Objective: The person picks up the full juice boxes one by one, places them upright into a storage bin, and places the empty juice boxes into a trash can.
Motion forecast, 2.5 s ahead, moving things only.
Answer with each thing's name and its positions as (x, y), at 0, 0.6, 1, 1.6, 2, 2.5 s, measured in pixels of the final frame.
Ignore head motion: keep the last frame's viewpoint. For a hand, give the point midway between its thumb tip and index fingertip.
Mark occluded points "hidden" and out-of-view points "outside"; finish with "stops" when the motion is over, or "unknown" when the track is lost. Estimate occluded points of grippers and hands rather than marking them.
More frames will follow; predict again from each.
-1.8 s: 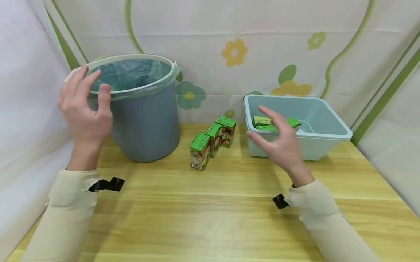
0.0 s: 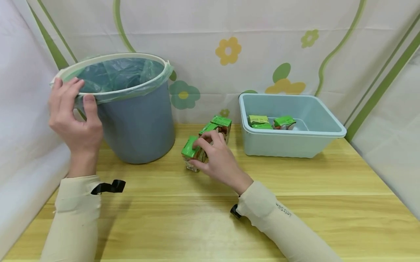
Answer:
green-topped juice box: (192, 154) (191, 157) (190, 139) (180, 112) (173, 91) hidden
right hand: (191, 158) (188, 155) (190, 135) (192, 104) (196, 83) unknown

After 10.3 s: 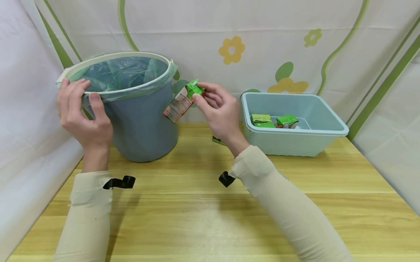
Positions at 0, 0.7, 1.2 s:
green-topped red juice box: (183, 102) (176, 80) hidden
right hand: (195, 89) (196, 65) unknown

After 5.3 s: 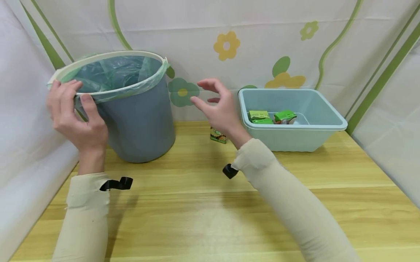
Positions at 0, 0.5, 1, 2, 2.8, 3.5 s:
green pineapple juice box: (218, 133) (218, 133) (219, 127) (215, 130) (203, 116) hidden
right hand: (193, 89) (212, 109) (214, 116) (213, 122) (206, 107) unknown

